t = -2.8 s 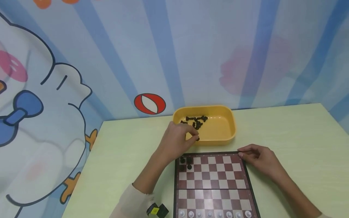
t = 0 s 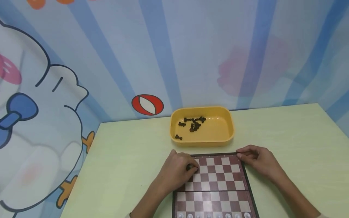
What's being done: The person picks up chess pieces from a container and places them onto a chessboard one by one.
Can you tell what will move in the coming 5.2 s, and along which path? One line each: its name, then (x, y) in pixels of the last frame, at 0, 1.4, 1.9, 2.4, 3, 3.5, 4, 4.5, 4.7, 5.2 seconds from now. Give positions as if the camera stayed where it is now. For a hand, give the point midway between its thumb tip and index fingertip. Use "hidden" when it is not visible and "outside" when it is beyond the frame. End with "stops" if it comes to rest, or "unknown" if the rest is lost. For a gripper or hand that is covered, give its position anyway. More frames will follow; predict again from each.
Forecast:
left hand: (196, 163) (195, 161) (187, 140) (183, 124) (181, 120) (186, 118) stops

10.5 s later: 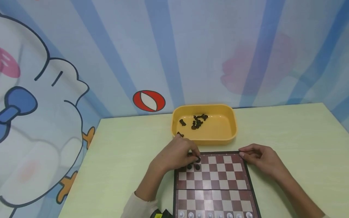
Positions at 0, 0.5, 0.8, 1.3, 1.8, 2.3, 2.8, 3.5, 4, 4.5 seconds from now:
left hand: (197, 154) (198, 155) (198, 155) (197, 155) (197, 148) (193, 137) (187, 128) (188, 118) (192, 118) (191, 120)

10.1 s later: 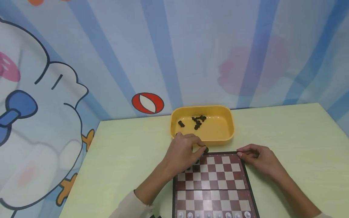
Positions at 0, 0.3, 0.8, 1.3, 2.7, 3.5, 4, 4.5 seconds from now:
tall black chess piece: (206, 150) (206, 151) (205, 155) (203, 158) stops
left hand: (202, 144) (202, 146) (202, 149) (200, 152) (202, 154) (201, 152) (194, 146) (191, 137)

